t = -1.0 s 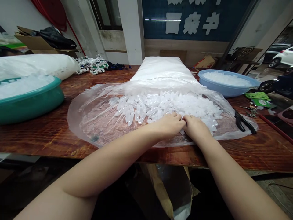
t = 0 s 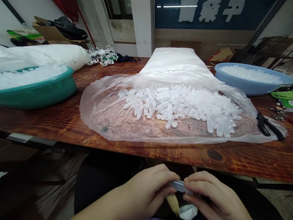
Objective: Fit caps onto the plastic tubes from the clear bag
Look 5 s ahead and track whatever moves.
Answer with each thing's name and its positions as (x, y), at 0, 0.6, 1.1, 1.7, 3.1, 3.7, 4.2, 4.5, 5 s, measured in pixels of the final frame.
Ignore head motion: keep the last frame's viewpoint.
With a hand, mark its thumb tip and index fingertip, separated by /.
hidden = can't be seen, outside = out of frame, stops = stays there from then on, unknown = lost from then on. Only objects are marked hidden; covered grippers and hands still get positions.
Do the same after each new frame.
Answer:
clear plastic tube: (178, 186) (181, 192) (180, 179) hidden hidden hidden hidden hidden hidden
clear plastic tube: (169, 123) (169, 123) (169, 123) (169, 123) (173, 179) (174, 185) (172, 190) (173, 201) (175, 186)
small white cap: hidden hidden hidden (178, 124) (181, 180) (177, 184) (174, 177) (174, 183) (176, 173)
left hand: (172, 187)/(182, 184) (171, 195)/(180, 194) (176, 183)/(177, 181) (162, 122)/(172, 120) (166, 183)/(171, 178) (167, 190)/(174, 188) (176, 188)/(176, 192) (180, 196)/(175, 201) (181, 178)/(177, 192)
right hand: (187, 196)/(181, 188) (187, 190)/(187, 199) (184, 174)/(188, 186) (176, 126)/(178, 126) (183, 183)/(177, 174) (176, 181)/(173, 188) (169, 207)/(175, 173) (170, 213)/(174, 178) (182, 206)/(185, 176)

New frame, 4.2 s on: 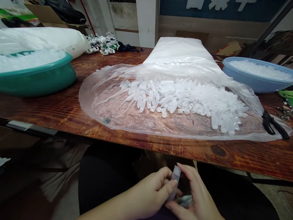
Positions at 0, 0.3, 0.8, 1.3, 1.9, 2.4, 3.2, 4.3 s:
clear plastic tube: (174, 182) (175, 192) (176, 178) hidden hidden hidden hidden hidden
clear plastic tube: hidden hidden hidden hidden hidden (182, 149) (174, 186) (173, 168)
small white cap: hidden hidden hidden hidden hidden (191, 148) (181, 188) hidden
left hand: (179, 180)/(179, 184) (184, 189)/(177, 193) (184, 171)/(179, 184) (163, 119)/(168, 119) (171, 107)/(174, 108) (176, 153)/(184, 144) (167, 186)/(172, 180) (186, 185)/(181, 179)
right hand: (171, 198)/(178, 166) (171, 203)/(177, 171) (186, 198)/(190, 170) (192, 112)/(187, 108) (186, 116)/(186, 113) (195, 151)/(190, 143) (182, 182)/(175, 182) (193, 138)/(191, 138)

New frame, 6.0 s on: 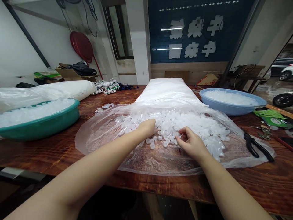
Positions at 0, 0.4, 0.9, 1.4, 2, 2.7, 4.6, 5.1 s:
bunch of clear plastic tubes: hidden (149, 195) outside outside outside outside hidden outside
small white cap: (178, 134) (161, 192) outside outside hidden hidden hidden hidden
small white cap: hidden hidden hidden hidden hidden (174, 189) hidden (177, 210)
left hand: (157, 131)/(155, 126) (149, 211)/(152, 203) outside outside outside outside unknown
right hand: (176, 136)/(177, 135) (167, 195)/(153, 189) outside outside (192, 148)/(190, 147) (173, 194)/(170, 187) outside (180, 217)/outside

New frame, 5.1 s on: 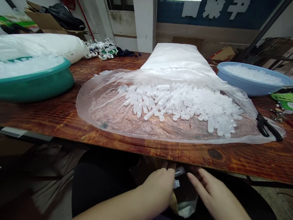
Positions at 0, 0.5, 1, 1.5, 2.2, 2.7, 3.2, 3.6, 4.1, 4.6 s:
bunch of clear plastic tubes: (177, 179) (171, 189) (170, 183) (174, 192) (174, 188) (176, 182) (168, 178) (169, 176) (173, 202) (173, 202)
small white cap: hidden hidden (184, 180) (185, 192) (180, 186) (180, 181) hidden hidden hidden hidden
left hand: (165, 190)/(172, 174) (176, 210)/(176, 201) (178, 193)/(179, 193) (177, 200)/(184, 199) (161, 193)/(172, 175) (166, 184)/(173, 170) (175, 187)/(170, 176) (174, 183)/(174, 187) outside (168, 216)/(165, 218)
right hand: (188, 177)/(187, 183) (199, 118)/(201, 116) (188, 186)/(172, 174) (183, 186)/(182, 198) (181, 177)/(178, 188) (183, 180)/(181, 183) (183, 119)/(182, 117) (183, 128)/(177, 119) (182, 209)/(171, 198) (179, 199)/(180, 203)

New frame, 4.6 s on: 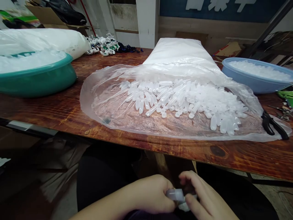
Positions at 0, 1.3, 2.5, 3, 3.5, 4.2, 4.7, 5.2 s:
bunch of clear plastic tubes: hidden hidden hidden hidden hidden (148, 101) (150, 101) (164, 160)
left hand: (169, 207)/(167, 209) (161, 107)/(165, 107) (167, 105)/(161, 89) (161, 104)/(159, 91) (154, 102)/(154, 94) (148, 107)/(147, 99) (145, 108)/(147, 104) (173, 165)/(168, 157)
right hand: (180, 192)/(181, 196) (189, 117)/(190, 117) (192, 130)/(187, 130) (192, 129)/(187, 130) (193, 129)/(188, 129) (194, 129)/(189, 129) (195, 128)/(191, 127) (195, 159)/(188, 144)

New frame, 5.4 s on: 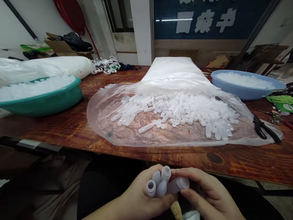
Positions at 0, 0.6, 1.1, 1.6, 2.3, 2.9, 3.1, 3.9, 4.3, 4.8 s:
bunch of clear plastic tubes: (163, 182) (173, 192) (183, 212) (180, 202) (174, 186) (169, 186) (169, 183) (173, 190) (174, 190) (176, 184)
small white cap: (183, 183) (185, 195) (187, 198) (188, 201) hidden hidden hidden hidden hidden hidden
small white cap: hidden hidden hidden hidden hidden hidden (195, 134) (184, 192) (183, 192) hidden
left hand: (178, 201)/(169, 186) (170, 202)/(170, 196) (174, 211)/(176, 205) (170, 201)/(174, 196) (173, 199)/(170, 194) (172, 204)/(167, 195) (171, 202)/(167, 193) (172, 206)/(168, 199) (170, 195)/(169, 196) (166, 186)/(174, 179)
right hand: (182, 191)/(175, 173) (186, 194)/(182, 194) (186, 192)/(183, 202) (184, 189)/(179, 190) (194, 124)/(190, 125) (199, 126)/(198, 123) (193, 140)/(192, 136) (184, 194)/(179, 192) (183, 196)/(178, 190) (189, 177)/(188, 176)

